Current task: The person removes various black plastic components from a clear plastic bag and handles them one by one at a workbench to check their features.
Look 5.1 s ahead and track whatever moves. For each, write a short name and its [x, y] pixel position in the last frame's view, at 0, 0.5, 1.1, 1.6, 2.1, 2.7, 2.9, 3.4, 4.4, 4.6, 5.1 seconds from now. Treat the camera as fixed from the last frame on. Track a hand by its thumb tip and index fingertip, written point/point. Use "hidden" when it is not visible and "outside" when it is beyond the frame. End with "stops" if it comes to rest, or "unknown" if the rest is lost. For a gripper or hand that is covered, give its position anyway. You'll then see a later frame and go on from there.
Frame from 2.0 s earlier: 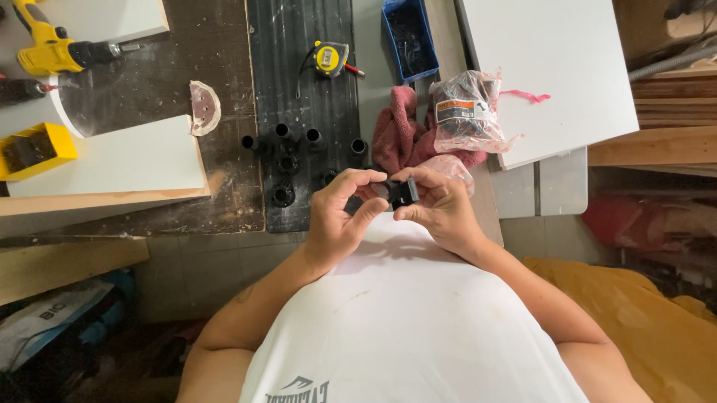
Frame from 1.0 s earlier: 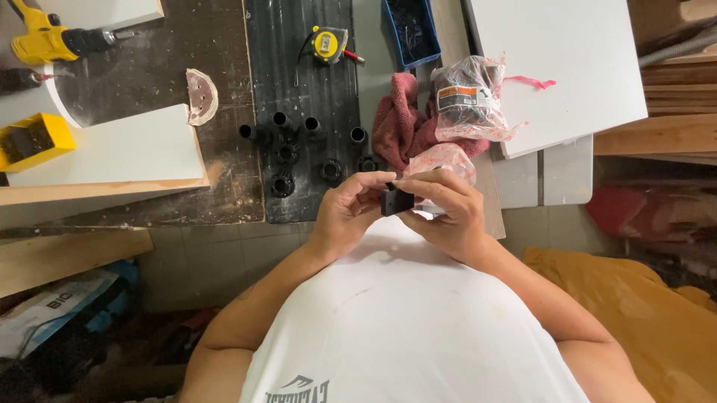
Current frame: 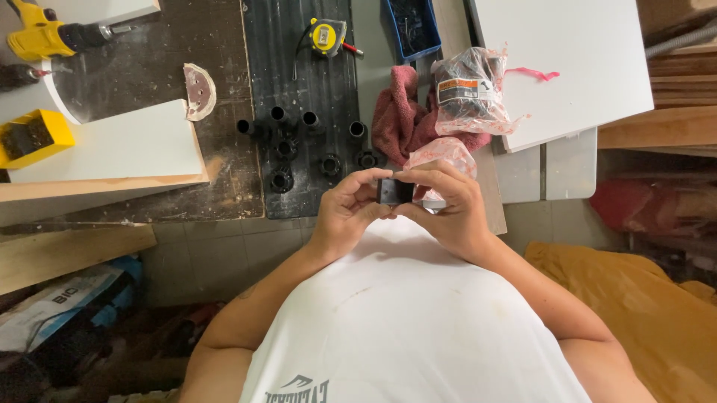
black plastic clip with flat plate: [393, 191] [388, 191] [386, 191] [386, 188] [388, 189] [386, 186] [386, 186] [418, 167] [448, 166] [440, 166] [434, 170]
black plastic tubular cabinet leg: [357, 135] [357, 135] [357, 135] [357, 135] [357, 135] [357, 135] [357, 135] [357, 135] [383, 147] [382, 145] [404, 160]
left hand: [390, 207]/[389, 172] [389, 208]/[380, 167] [380, 202]/[375, 173] [365, 188]/[377, 175] [370, 190]/[377, 186] [368, 193]/[373, 189] [368, 192]/[371, 197] [338, 170]/[331, 158] [377, 163]/[372, 141] [375, 154]/[376, 141] [399, 176]/[398, 151]
right hand: [390, 206]/[394, 173] [394, 200]/[393, 170] [387, 209]/[391, 181] [384, 225]/[399, 155] [387, 216]/[398, 165] [388, 209]/[393, 164] [393, 194]/[385, 173] [430, 163]/[414, 166] [469, 157]/[448, 167] [458, 157]/[436, 165] [454, 156]/[427, 174]

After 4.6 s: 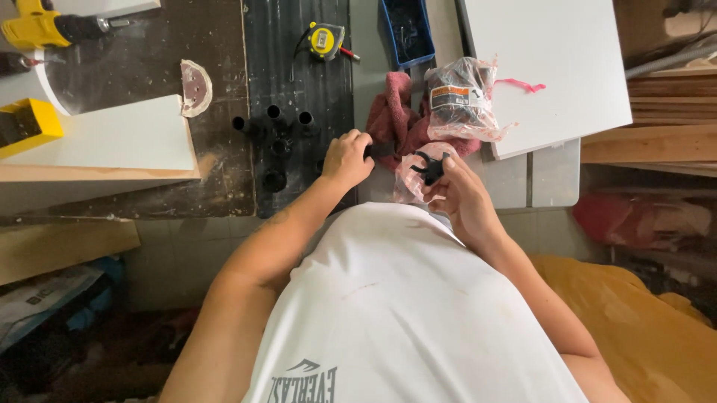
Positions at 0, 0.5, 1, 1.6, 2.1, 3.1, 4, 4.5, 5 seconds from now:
black plastic clip with flat plate: [431, 169] [425, 171] [407, 176] [405, 181] [414, 189] [400, 180] [399, 189] [407, 181] [400, 196]
black plastic tubular cabinet leg: [375, 149] [398, 159] [382, 157] [381, 169] [388, 177] [380, 167] [378, 172] [382, 167] [379, 182]
left hand: [368, 158]/[369, 145] [391, 176]/[391, 153] [388, 179]/[392, 149] [401, 189]/[396, 155] [399, 197]/[401, 179] [373, 177]/[396, 173] [375, 182]/[396, 177] [392, 210]/[393, 151] [386, 192]/[398, 179]
right hand: [448, 160]/[427, 168] [444, 158]/[418, 176] [420, 163]/[404, 185] [416, 171]/[401, 194] [453, 145]/[403, 148] [390, 203]/[411, 143] [388, 212]/[409, 157] [397, 201]/[416, 146] [391, 212]/[400, 176]

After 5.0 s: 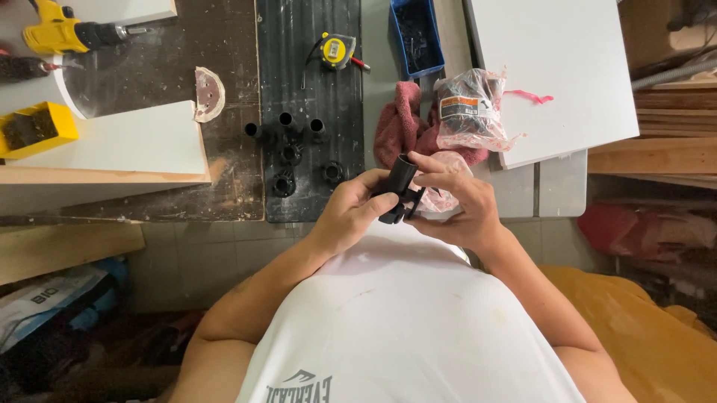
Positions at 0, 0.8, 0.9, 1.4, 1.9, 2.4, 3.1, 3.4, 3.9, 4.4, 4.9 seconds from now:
black plastic clip with flat plate: [412, 201] [414, 208] [414, 208] [412, 211] [410, 211] [411, 204] [397, 181] [403, 188] [397, 189] [455, 163] [476, 157]
black plastic tubular cabinet leg: [395, 187] [397, 196] [397, 197] [396, 200] [393, 201] [393, 195] [375, 172] [382, 180] [380, 180] [434, 150] [453, 145]
left hand: [399, 197]/[411, 185] [398, 201]/[410, 197] [398, 199]/[413, 200] [397, 203]/[409, 204] [392, 202]/[402, 211] [384, 191]/[409, 203] [358, 169]/[376, 177] [372, 178]/[382, 186] [368, 176]/[387, 183] [341, 169]/[376, 167] [356, 178]/[379, 186]
right hand: [402, 217]/[413, 182] [408, 218]/[416, 191] [407, 219]/[417, 192] [405, 222]/[414, 197] [404, 220]/[411, 197] [403, 213]/[411, 188] [400, 192]/[410, 157] [390, 199]/[413, 163] [394, 196]/[410, 169] [445, 167]/[479, 137] [462, 162]/[502, 130]

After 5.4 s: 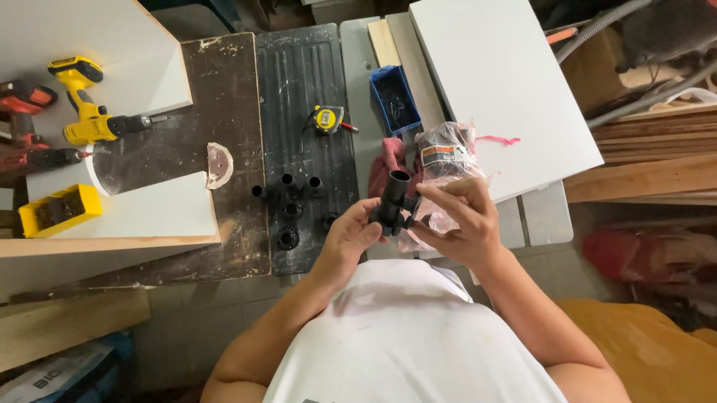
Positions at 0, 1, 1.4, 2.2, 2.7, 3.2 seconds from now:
left hand: [381, 225]/[389, 201] [370, 213]/[398, 224] [368, 222]/[387, 209] [398, 253]/[379, 214] [397, 251]/[378, 213] [395, 254]/[379, 220]

